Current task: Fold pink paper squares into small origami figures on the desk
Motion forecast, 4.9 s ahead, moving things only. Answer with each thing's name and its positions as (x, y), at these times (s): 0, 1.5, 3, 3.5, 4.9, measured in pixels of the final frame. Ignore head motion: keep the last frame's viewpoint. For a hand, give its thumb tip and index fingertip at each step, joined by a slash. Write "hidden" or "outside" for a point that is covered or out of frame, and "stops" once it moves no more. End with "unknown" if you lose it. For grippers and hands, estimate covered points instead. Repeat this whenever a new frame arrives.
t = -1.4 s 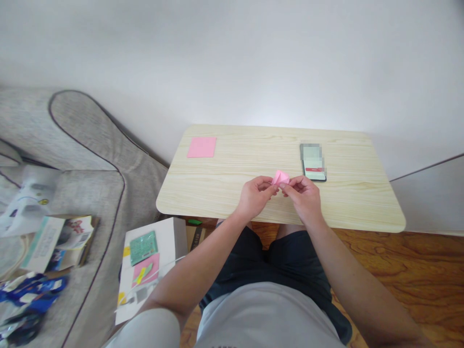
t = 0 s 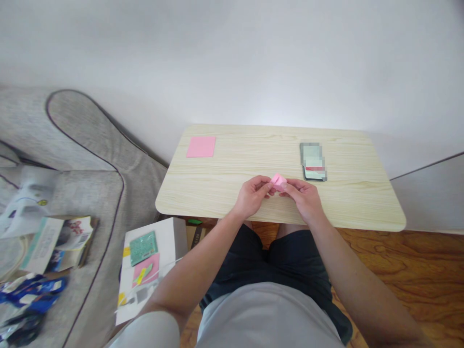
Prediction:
right hand: (282, 185)/(279, 181) (281, 182)/(278, 185) (277, 189)/(278, 193) (279, 185)/(282, 194) (280, 192)/(277, 186)

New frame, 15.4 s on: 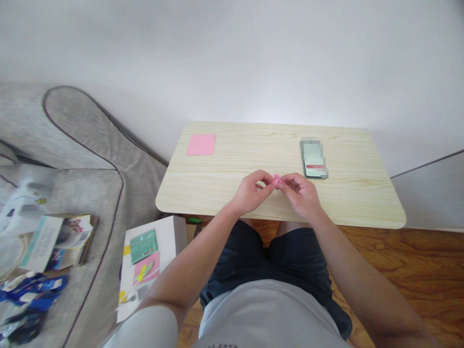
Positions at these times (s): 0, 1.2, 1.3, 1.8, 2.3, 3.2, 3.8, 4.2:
left hand: (277, 184)/(275, 185) (277, 183)/(275, 174) (278, 183)/(277, 177) (279, 184)/(276, 185) (278, 185)/(276, 185) (267, 183)/(264, 180) (275, 180)/(275, 175) (277, 180)/(275, 183)

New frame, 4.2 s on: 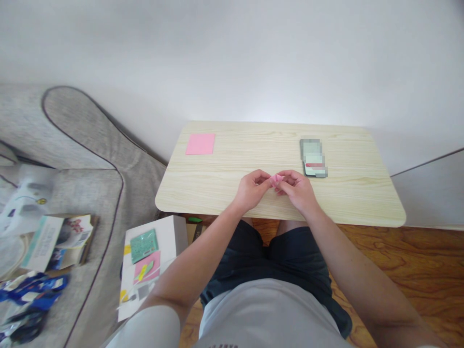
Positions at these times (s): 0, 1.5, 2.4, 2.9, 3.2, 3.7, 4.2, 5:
right hand: (274, 181)/(276, 177) (280, 180)/(285, 173) (280, 177)/(287, 175) (277, 182)/(275, 178) (279, 181)/(276, 178) (279, 181)/(279, 180) (278, 183)/(277, 182) (278, 185)/(278, 185)

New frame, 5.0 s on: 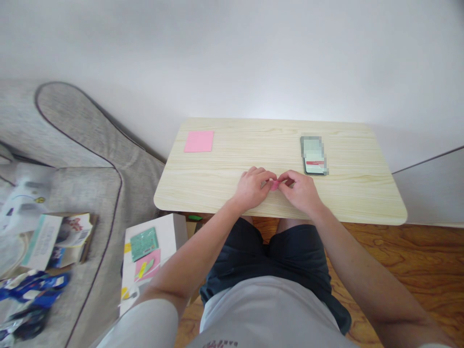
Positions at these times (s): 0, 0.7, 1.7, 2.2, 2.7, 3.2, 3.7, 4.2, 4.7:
folded pink origami paper: (275, 185) (274, 186) (272, 184) (273, 184) (273, 179) (278, 170) (270, 152) (266, 152) (261, 155)
left hand: (271, 183)/(276, 181) (268, 183)/(276, 183) (262, 182)/(267, 182) (265, 182)/(267, 182) (267, 178)/(266, 176) (276, 174)/(271, 159) (266, 157)/(272, 145) (262, 158)/(264, 156) (257, 157)/(261, 156)
right hand: (278, 183)/(278, 183) (282, 187)/(279, 186) (279, 189)/(277, 186) (277, 191)/(275, 190) (278, 183)/(278, 182) (281, 169)/(280, 172) (275, 158)/(272, 156) (270, 156)/(265, 155) (266, 158)/(262, 156)

